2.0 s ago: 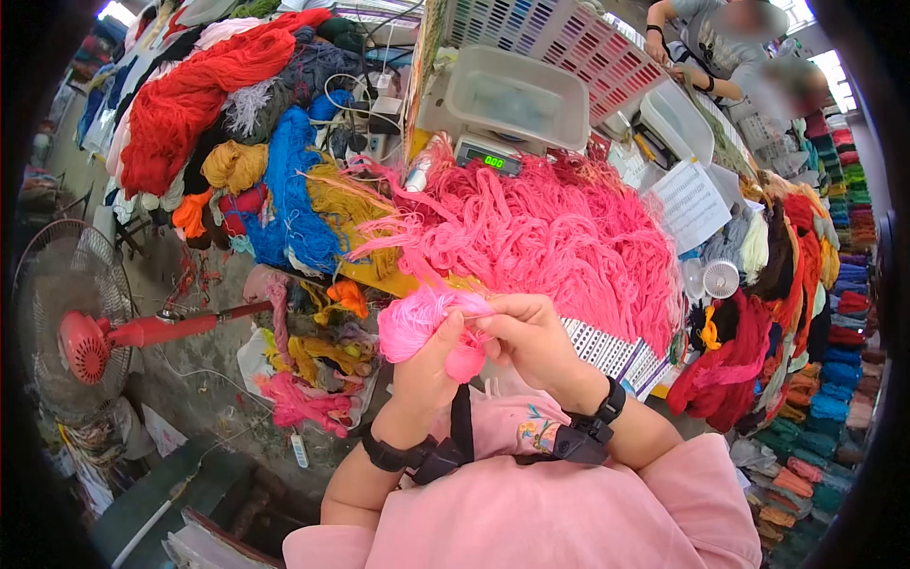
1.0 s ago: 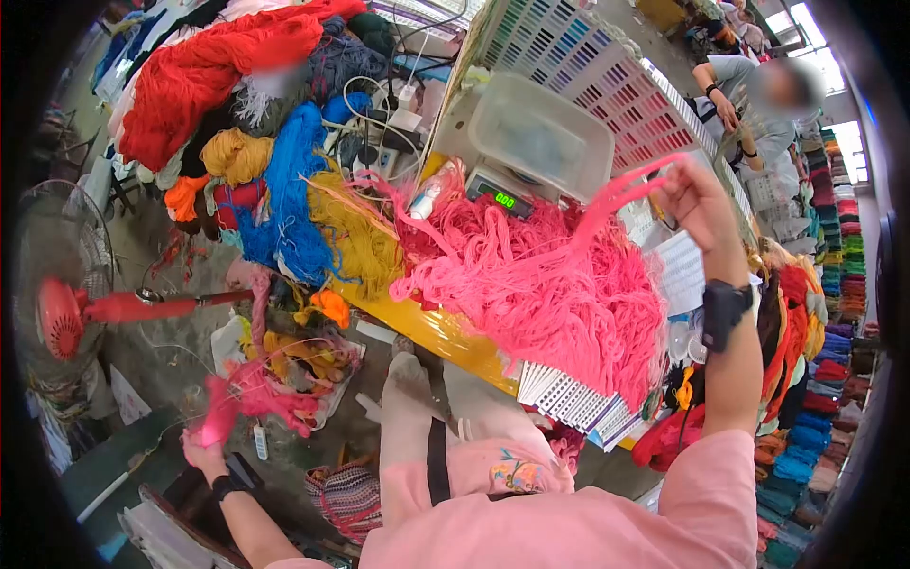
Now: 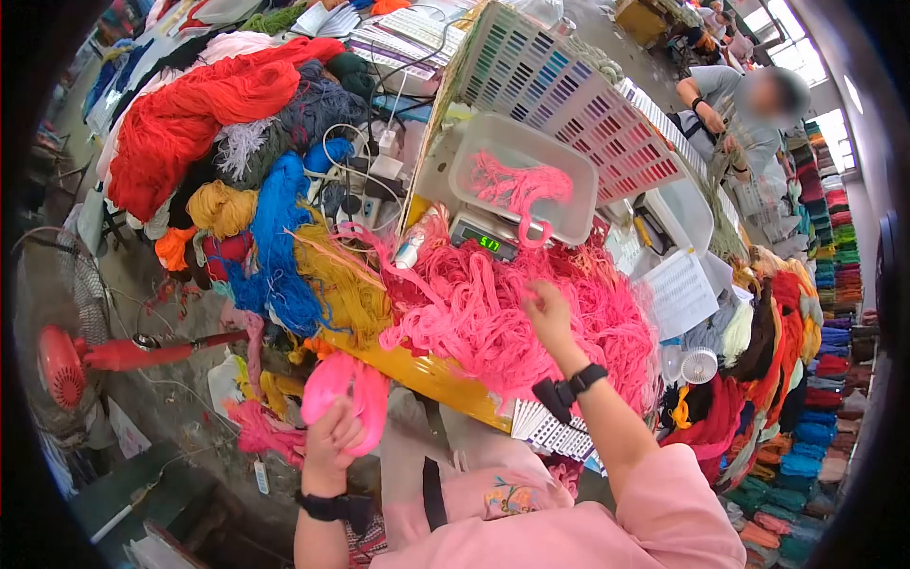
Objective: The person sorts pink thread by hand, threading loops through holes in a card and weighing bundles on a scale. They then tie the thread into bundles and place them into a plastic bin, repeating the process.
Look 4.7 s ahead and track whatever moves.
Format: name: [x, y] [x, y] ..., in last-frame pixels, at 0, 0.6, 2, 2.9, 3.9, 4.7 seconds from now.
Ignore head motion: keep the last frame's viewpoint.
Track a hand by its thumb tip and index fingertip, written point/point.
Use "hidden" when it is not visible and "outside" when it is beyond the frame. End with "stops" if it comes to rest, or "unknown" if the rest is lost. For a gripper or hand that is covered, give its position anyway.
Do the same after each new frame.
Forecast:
large pink thread skein: [346, 394] [389, 398] [404, 421] [368, 516] [372, 479] [390, 444]
small pink thread bundle: [523, 188] [523, 188] [474, 318] [461, 422] hidden hidden
left hand: [336, 402]/[344, 410] [394, 389]/[409, 391] [447, 415]/[461, 412] [349, 479]/[360, 504] [393, 472]/[435, 449] [414, 430]/[442, 411]
right hand: [527, 298]/[529, 285] [507, 326]/[502, 312] [468, 425]/[458, 434] [505, 436]/[506, 450] [434, 485]/[422, 482] [442, 446]/[433, 439]

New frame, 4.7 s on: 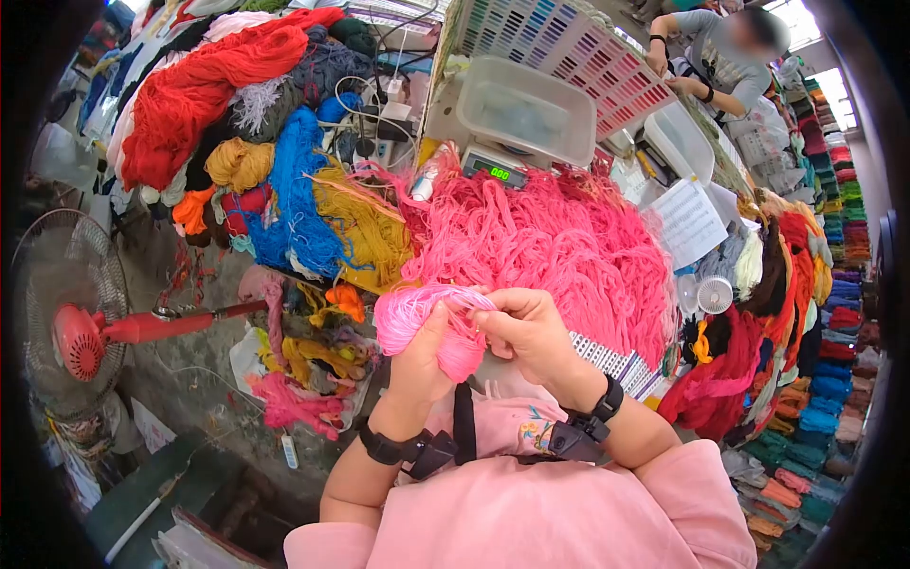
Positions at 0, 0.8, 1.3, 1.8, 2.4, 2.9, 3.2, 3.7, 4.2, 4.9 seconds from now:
large pink thread skein: [424, 324] [324, 348] [258, 409] [340, 355] [408, 285] [441, 295] [442, 302] [435, 312] [440, 312] [388, 307]
small pink thread bundle: hidden [538, 212] [600, 138] [588, 94] [548, 122] stops
left hand: [447, 307]/[473, 289] [226, 385]/[231, 387] [233, 422]/[232, 418] [285, 379]/[295, 383] [423, 280]/[443, 278] [448, 274]/[479, 262] [447, 283]/[484, 271] [455, 299]/[481, 290] [468, 299]/[483, 285] [327, 325]/[334, 339]
right hand: [476, 317]/[467, 311] [652, 151]/[651, 151] [669, 82]/[661, 85] [616, 61]/[611, 70] [512, 243]/[512, 236] [471, 291]/[466, 291] [476, 300]/[470, 304] [494, 302]/[485, 305] [489, 305]/[480, 306] [542, 199]/[540, 202]

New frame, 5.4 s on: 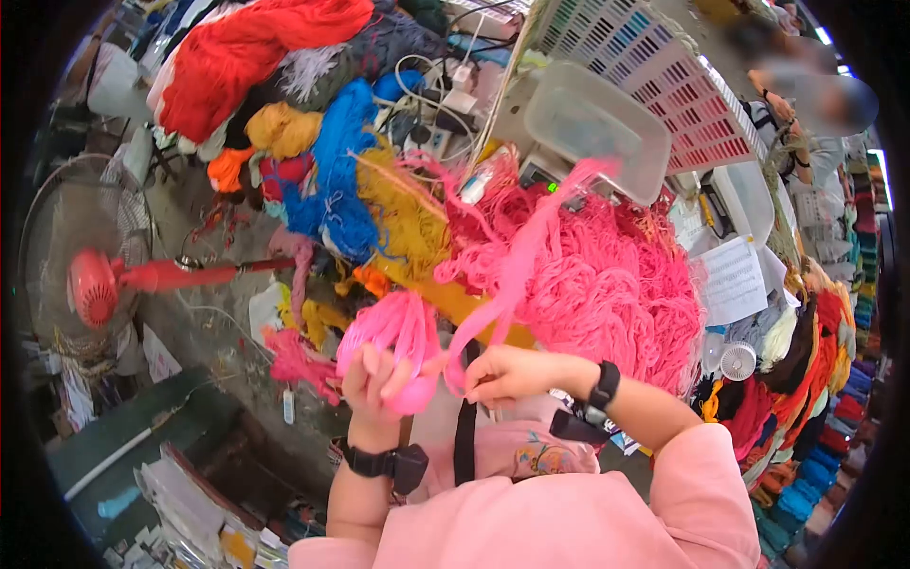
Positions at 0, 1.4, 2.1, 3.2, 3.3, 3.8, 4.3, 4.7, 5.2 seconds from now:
large pink thread skein: [391, 341] [413, 420] [452, 398] [325, 339] [309, 344] [284, 387] [368, 349] [427, 331] [462, 339]
small pink thread bundle: hidden hidden hidden [609, 257] [613, 247] [688, 135] [616, 136] [616, 146] [616, 146]
left hand: [356, 352]/[365, 374] [442, 414]/[466, 379] [487, 396]/[503, 372] [224, 392]/[224, 387] [220, 400]/[220, 394] [241, 409]/[244, 404] [323, 360]/[337, 364] [433, 331]/[450, 334] [473, 325]/[512, 313]
right hand: [479, 368]/[472, 371] [474, 427]/[468, 425] [505, 404]/[497, 397] [759, 196]/[757, 204] [754, 178]/[751, 185] [834, 107]/[826, 102] [617, 195]/[618, 191] [544, 299]/[545, 287] [498, 350]/[491, 348]

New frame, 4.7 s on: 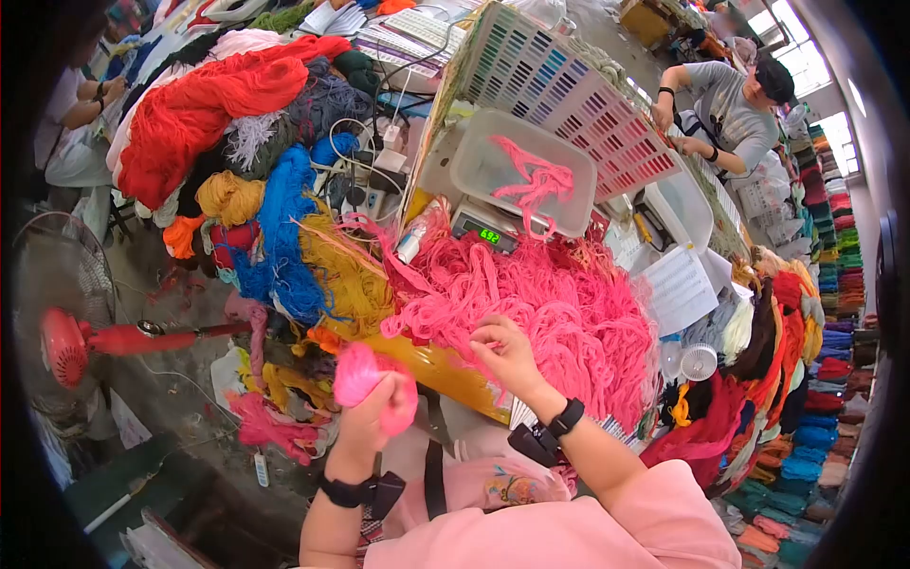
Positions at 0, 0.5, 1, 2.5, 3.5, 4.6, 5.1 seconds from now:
large pink thread skein: [373, 384] [403, 387] [397, 402] [305, 396] [343, 405] [316, 419] [334, 456]
small pink thread bundle: [537, 184] [537, 184] [537, 184] [537, 184] [533, 178] [388, 365] [348, 398]
left hand: [378, 383]/[394, 384] [411, 374]/[448, 359] [408, 388]/[445, 378] [242, 411]/[243, 414] [298, 425]/[307, 430] [304, 419]/[326, 439] [321, 442]/[345, 459]
right hand: [480, 341]/[479, 331] [438, 394]/[432, 393] [452, 403]/[446, 403] [680, 282]/[675, 285] [545, 223]/[547, 220] [411, 387]/[410, 386] [407, 449]/[402, 441]

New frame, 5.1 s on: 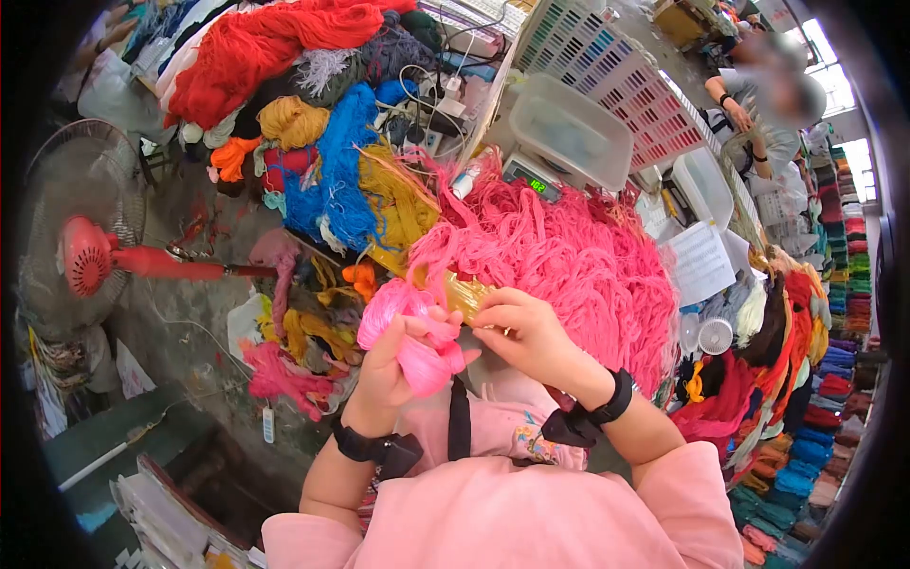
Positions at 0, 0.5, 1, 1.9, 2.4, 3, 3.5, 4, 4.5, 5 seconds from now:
large pink thread skein: [409, 333] [412, 355] [410, 333] [369, 306] [282, 345] [317, 342] [406, 301] [405, 304] [467, 271] [481, 265]
small pink thread bundle: hidden hidden hidden [546, 268] [621, 227] [654, 140] [597, 124] [593, 115] [586, 133] [586, 133]
left hand: [395, 320]/[424, 333] [427, 341]/[458, 315] [414, 329]/[435, 315] [274, 306]/[271, 315] [195, 387]/[191, 380] [281, 341]/[294, 342] [357, 321]/[373, 329] [399, 309]/[411, 335] [481, 265]/[493, 266] [487, 246]/[514, 251]
right hand: [484, 332]/[480, 324] [462, 349]/[453, 348] [465, 331]/[456, 331] [637, 238]/[638, 248] [734, 173]/[732, 179] [744, 90]/[735, 89] [610, 130]/[606, 137] [647, 116]/[642, 117] [562, 241]/[563, 232] [516, 267]/[511, 267]

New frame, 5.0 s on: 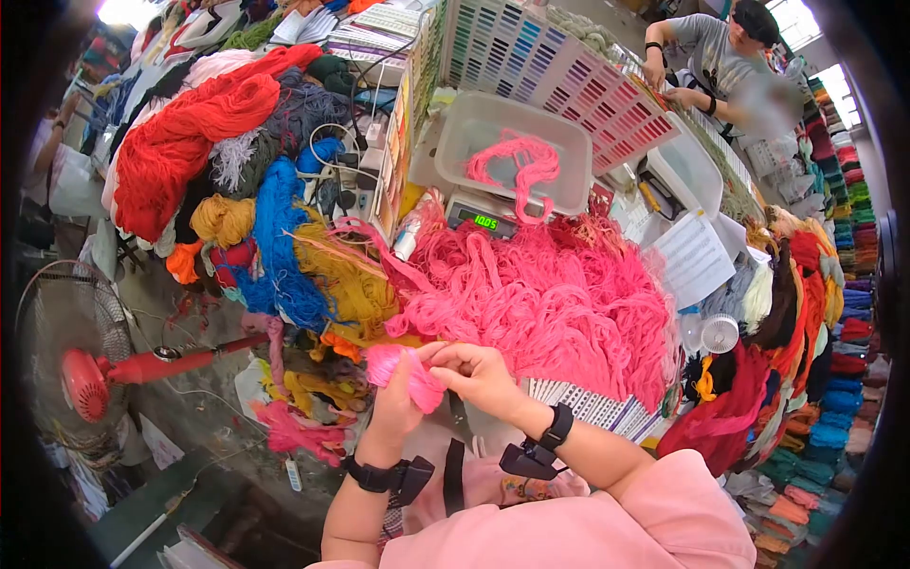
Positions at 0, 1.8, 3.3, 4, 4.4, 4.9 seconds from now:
large pink thread skein: [402, 373] [489, 413] [621, 391] [627, 391] [633, 388] [647, 393]
small pink thread bundle: [520, 168] [735, 482] [687, 422] [683, 423] stops
left hand: [405, 352]/[441, 345] [429, 338]/[461, 316] [633, 406]/[628, 404] [636, 407]/[634, 411] [637, 402]/[633, 405] [646, 406]/[647, 404]
right hand: [440, 369]/[436, 367] [744, 482]/[744, 480] [640, 413]/[646, 411] [632, 424]/[645, 409] [641, 419]/[647, 409] [637, 415]/[645, 407]

